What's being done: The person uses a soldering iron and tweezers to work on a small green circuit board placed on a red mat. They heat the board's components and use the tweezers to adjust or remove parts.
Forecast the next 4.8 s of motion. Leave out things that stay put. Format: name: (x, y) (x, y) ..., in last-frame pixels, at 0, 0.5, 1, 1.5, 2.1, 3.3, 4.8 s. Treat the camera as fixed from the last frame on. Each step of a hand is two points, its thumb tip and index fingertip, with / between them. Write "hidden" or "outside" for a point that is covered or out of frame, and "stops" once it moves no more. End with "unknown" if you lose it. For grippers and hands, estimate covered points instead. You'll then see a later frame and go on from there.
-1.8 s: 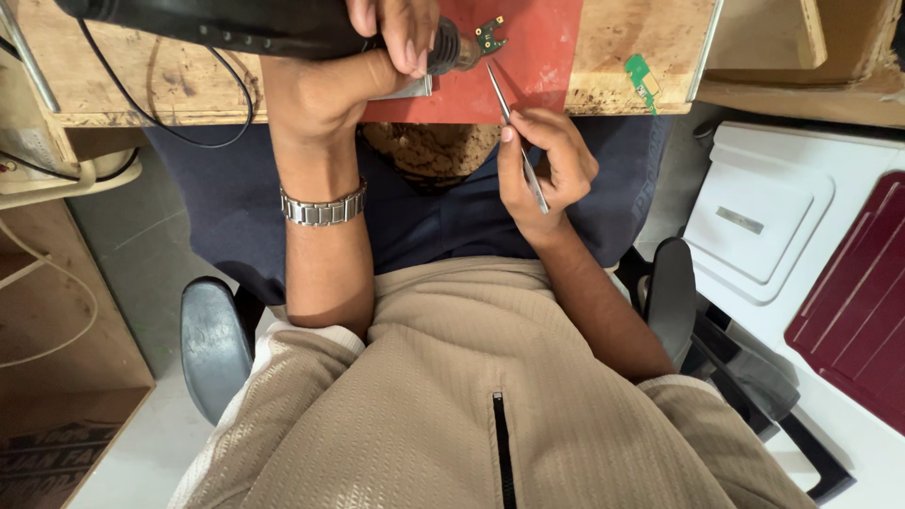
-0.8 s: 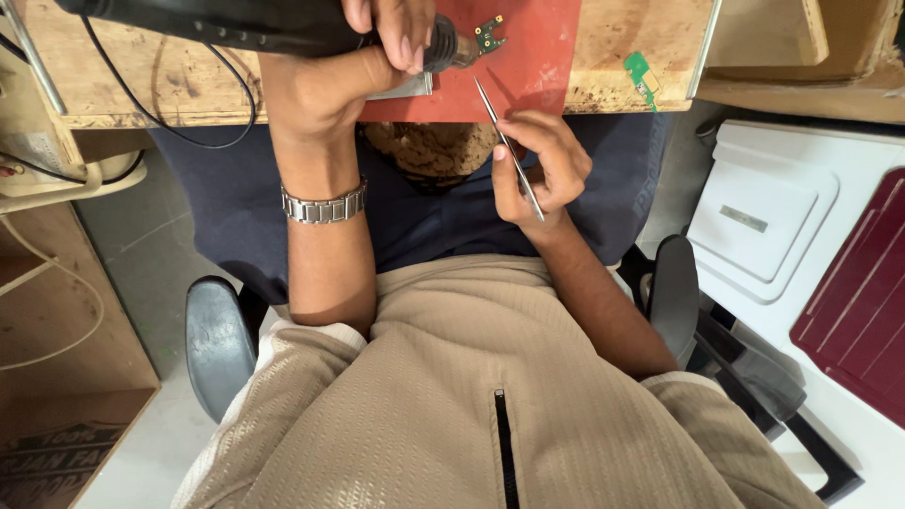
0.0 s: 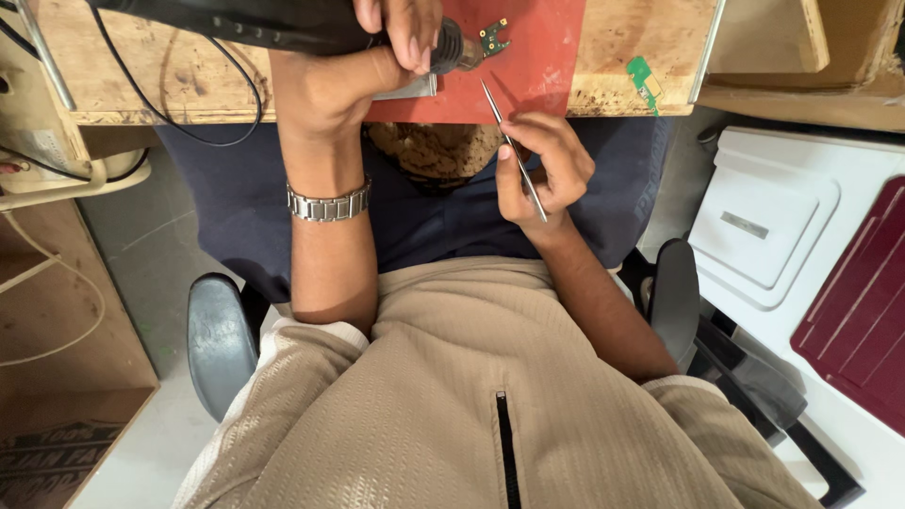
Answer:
black hot air soldering tool: (271, 18) (269, 21) (262, 12) (258, 12) (253, 6) (254, 14) (263, 16)

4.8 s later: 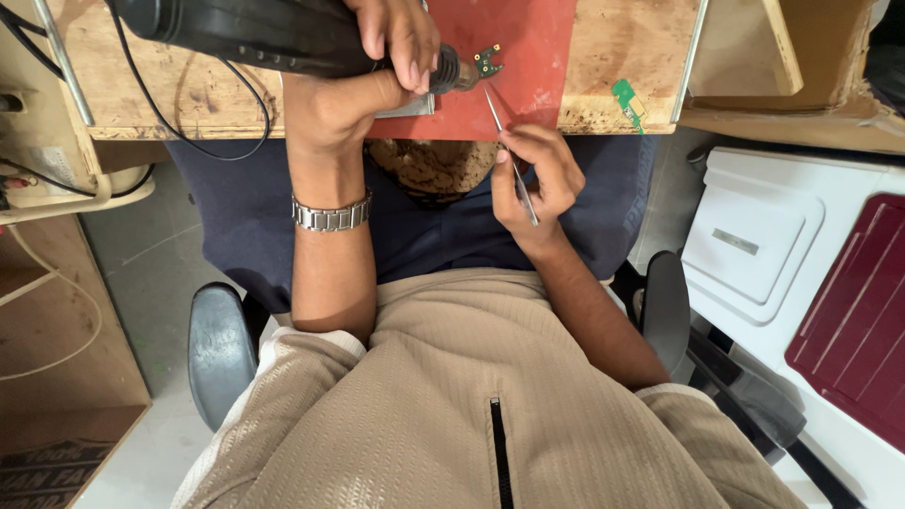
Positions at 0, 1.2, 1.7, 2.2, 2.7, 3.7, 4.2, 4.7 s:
right hand: (504, 146)/(506, 134) (502, 135)/(506, 122) stops

